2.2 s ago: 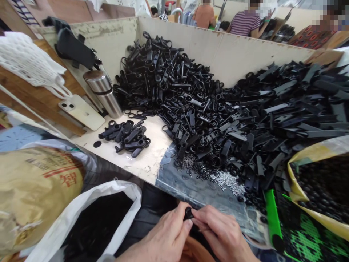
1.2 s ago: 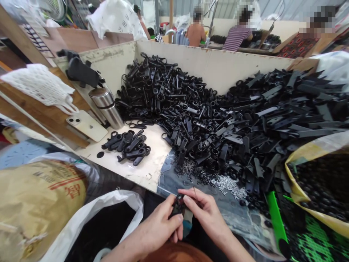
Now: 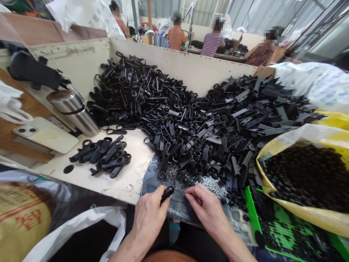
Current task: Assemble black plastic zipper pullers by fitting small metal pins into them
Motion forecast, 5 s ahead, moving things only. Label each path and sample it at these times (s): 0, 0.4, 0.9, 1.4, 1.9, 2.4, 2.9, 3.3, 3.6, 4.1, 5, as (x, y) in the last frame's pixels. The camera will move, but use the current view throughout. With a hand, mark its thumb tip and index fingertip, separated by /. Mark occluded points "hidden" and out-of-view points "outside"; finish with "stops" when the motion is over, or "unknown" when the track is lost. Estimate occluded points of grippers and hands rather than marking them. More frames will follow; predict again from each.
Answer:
black plastic puller with ring end: (166, 194) (179, 194) (155, 196) (152, 200) (156, 203) (163, 208) (165, 208) (166, 206) (168, 204) (165, 199) (160, 200)
thin metal pick tool: hidden hidden hidden (183, 185) (192, 215) (198, 212) hidden hidden hidden hidden (167, 203)
left hand: (165, 195)/(168, 196) (176, 195)/(179, 192) (170, 192)/(168, 199) (168, 193)/(166, 202) (171, 199)/(169, 206) (177, 216)/(174, 205) (172, 220)/(169, 202) (170, 216)/(167, 199) (170, 215)/(172, 202) (170, 208)/(171, 203) (164, 196)/(166, 202)
right hand: (188, 191)/(185, 196) (188, 188)/(181, 190) (180, 186)/(178, 188) (170, 195)/(168, 195) (176, 207)/(170, 204) (180, 206)/(177, 205) (172, 207)/(168, 207) (173, 205)/(170, 208) (173, 202)/(172, 213) (171, 201)/(165, 203) (179, 213)/(167, 202)

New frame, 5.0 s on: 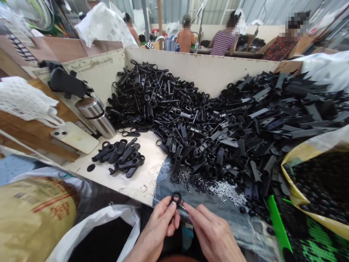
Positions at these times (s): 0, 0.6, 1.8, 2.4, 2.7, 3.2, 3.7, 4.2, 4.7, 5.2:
black plastic puller with ring end: (174, 202) (175, 202) (175, 202) (174, 201) (174, 201) (174, 200) (181, 189) (174, 201) (170, 197) (174, 198)
thin metal pick tool: (181, 206) (181, 205) (181, 205) (180, 204) (180, 206) (181, 204) (199, 196) (203, 200) (207, 205) (202, 198)
left hand: (179, 198)/(180, 205) (180, 199)/(180, 206) (184, 200)/(181, 204) (183, 198)/(181, 201) (183, 198)/(181, 201) (179, 197)/(179, 198) (165, 203)/(180, 182) (176, 201)/(179, 204) (183, 197)/(182, 199) (188, 200)/(185, 206)
right hand: (194, 217)/(181, 204) (192, 212)/(182, 202) (190, 210)/(184, 203) (192, 210)/(183, 200) (192, 211)/(181, 199) (190, 205)/(180, 203) (203, 200)/(195, 198) (194, 212)/(188, 214) (193, 202)/(189, 204) (189, 200)/(186, 202)

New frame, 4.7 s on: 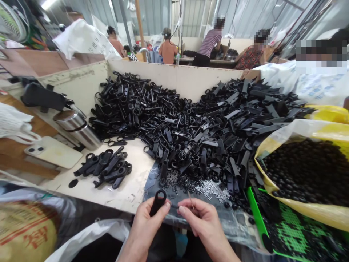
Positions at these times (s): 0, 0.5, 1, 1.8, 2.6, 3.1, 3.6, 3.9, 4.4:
black plastic puller with ring end: (158, 203) (160, 204) (159, 204) (165, 208) (167, 206) (166, 205) (166, 211) (167, 209) (165, 207)
thin metal pick tool: (193, 205) (187, 199) (184, 201) hidden hidden hidden (173, 228) (173, 220) (173, 209)
left hand: (169, 201)/(170, 203) (173, 203)/(172, 210) (173, 202)/(171, 211) (176, 219)/(174, 213) (173, 216)/(172, 205) (174, 212)/(169, 203) (170, 209)/(172, 215) (173, 210)/(173, 214) (171, 204)/(172, 213)
right hand: (179, 204)/(176, 208) (174, 203)/(172, 205) (175, 206)/(170, 208) (175, 208)/(170, 206) (175, 206)/(167, 206) (175, 209)/(165, 202) (180, 221)/(167, 209) (181, 221)/(166, 210) (188, 220)/(174, 206)

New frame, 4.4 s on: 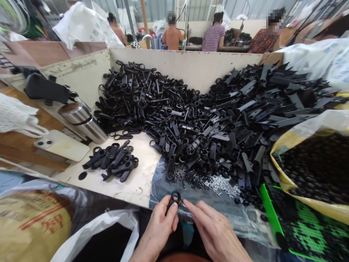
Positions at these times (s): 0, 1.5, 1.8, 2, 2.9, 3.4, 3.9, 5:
black plastic puller with ring end: (173, 201) hidden (169, 199) (169, 198) (182, 197) (177, 192) (175, 187) (181, 200)
thin metal pick tool: (182, 204) (177, 205) (174, 203) (173, 201) (218, 175) (251, 157) hidden hidden
flat black plastic cover: hidden hidden hidden hidden (221, 142) (221, 163) (182, 193) (179, 207)
right hand: (198, 216)/(182, 201) (185, 211)/(178, 212) (185, 213)/(176, 200) (182, 213)/(174, 198) (221, 147)/(219, 143) (227, 158)/(223, 156) (189, 194)/(189, 197) (179, 202)/(176, 196)

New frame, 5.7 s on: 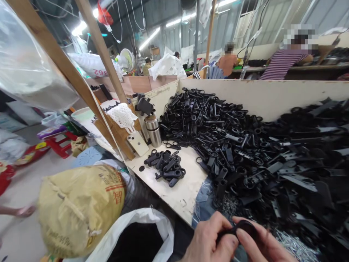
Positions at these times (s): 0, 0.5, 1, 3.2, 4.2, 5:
black plastic puller with ring end: (239, 233) (244, 235) (244, 239) (188, 196) (177, 172) hidden
thin metal pick tool: hidden (268, 238) (267, 245) hidden hidden hidden
flat black plastic cover: (229, 234) (236, 237) (236, 241) (185, 200) (174, 174) hidden
left hand: (235, 241)/(237, 242) (237, 239)/(241, 239) (244, 245)/(246, 245) (168, 195)/(169, 186) (168, 173)/(169, 165) (175, 146)/(174, 145)

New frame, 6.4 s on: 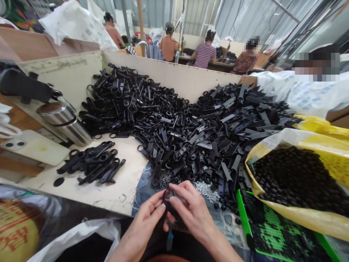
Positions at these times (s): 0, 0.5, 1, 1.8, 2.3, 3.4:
thin metal pick tool: hidden (184, 187) (184, 227) (181, 246) (185, 254) (183, 208)
black plastic puller with ring end: (167, 202) (156, 212) (166, 215) (164, 227) (164, 233) (156, 228)
small round black plastic insert: hidden (178, 179) (170, 210) (169, 221) hidden (163, 219)
left hand: (167, 202)/(168, 190) (162, 201)/(164, 196) (170, 214)/(175, 205) (168, 233)/(172, 217) (173, 232)/(175, 239) (159, 232)/(163, 219)
right hand: (174, 193)/(169, 183) (182, 185)/(178, 185) (178, 216)/(170, 203) (178, 225)/(165, 213) (179, 232)/(163, 223) (165, 214)/(161, 209)

